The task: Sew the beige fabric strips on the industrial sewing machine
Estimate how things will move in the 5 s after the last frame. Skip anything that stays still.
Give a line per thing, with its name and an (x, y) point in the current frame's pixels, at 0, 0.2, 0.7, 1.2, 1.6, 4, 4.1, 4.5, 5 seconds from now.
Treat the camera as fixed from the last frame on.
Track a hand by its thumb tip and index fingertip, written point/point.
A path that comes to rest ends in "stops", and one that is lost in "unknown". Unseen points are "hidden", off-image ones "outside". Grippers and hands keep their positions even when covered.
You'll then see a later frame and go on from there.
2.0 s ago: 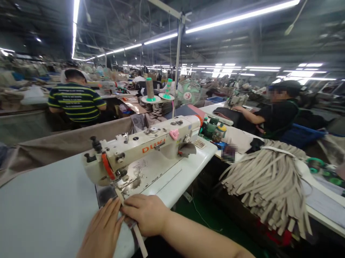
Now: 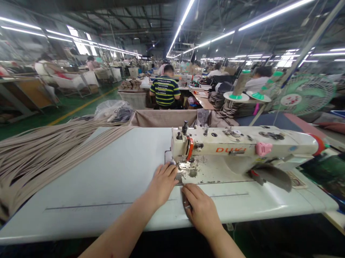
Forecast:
beige fabric strip: (175, 165) (176, 165) (175, 164) (161, 139) (162, 138) hidden hidden hidden hidden
left hand: (176, 179)/(179, 169) (175, 179)/(179, 168) (174, 161)/(179, 159) (176, 161)/(179, 156) (173, 160)/(174, 155) unknown
right hand: (191, 202)/(181, 189) (191, 201)/(181, 189) (190, 200)/(181, 189) (191, 201)/(181, 190) (191, 202)/(181, 190) (311, 245)/(303, 248) (322, 247)/(310, 249) (310, 240)/(304, 246) (320, 233)/(294, 229)

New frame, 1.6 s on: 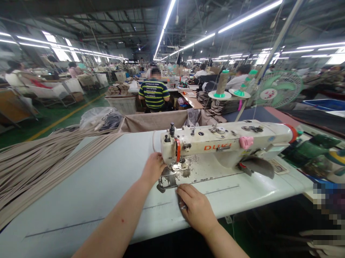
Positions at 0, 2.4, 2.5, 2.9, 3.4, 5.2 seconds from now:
beige fabric strip: hidden (326, 243) (327, 238) (333, 238) (328, 228) (175, 179)
small metal thread snips: (182, 205) hidden hidden hidden hidden (181, 196)
right hand: (186, 202)/(176, 192) (297, 225)/(291, 229) (306, 225)/(297, 229) (296, 221)/(292, 227) (301, 213)/(281, 213) (180, 195)/(176, 184)

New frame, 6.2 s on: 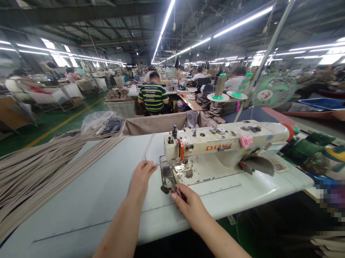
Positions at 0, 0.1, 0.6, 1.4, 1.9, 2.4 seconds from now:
beige fabric strip: (147, 148) (143, 150) (129, 160) (104, 170) hidden hidden
beige fabric strip: (175, 178) (175, 178) (175, 178) (175, 176) (170, 164) (173, 168)
small metal thread snips: (176, 191) (169, 189) (155, 191) hidden hidden hidden
left hand: (154, 160)/(152, 163) (151, 165)/(149, 167) (139, 190)/(137, 189) (62, 214)/(68, 209) unknown
right hand: (172, 193)/(173, 195) (166, 192)/(168, 197) (152, 183)/(149, 194) (182, 194)/(178, 179) (180, 191)/(177, 177) (183, 192)/(178, 178)

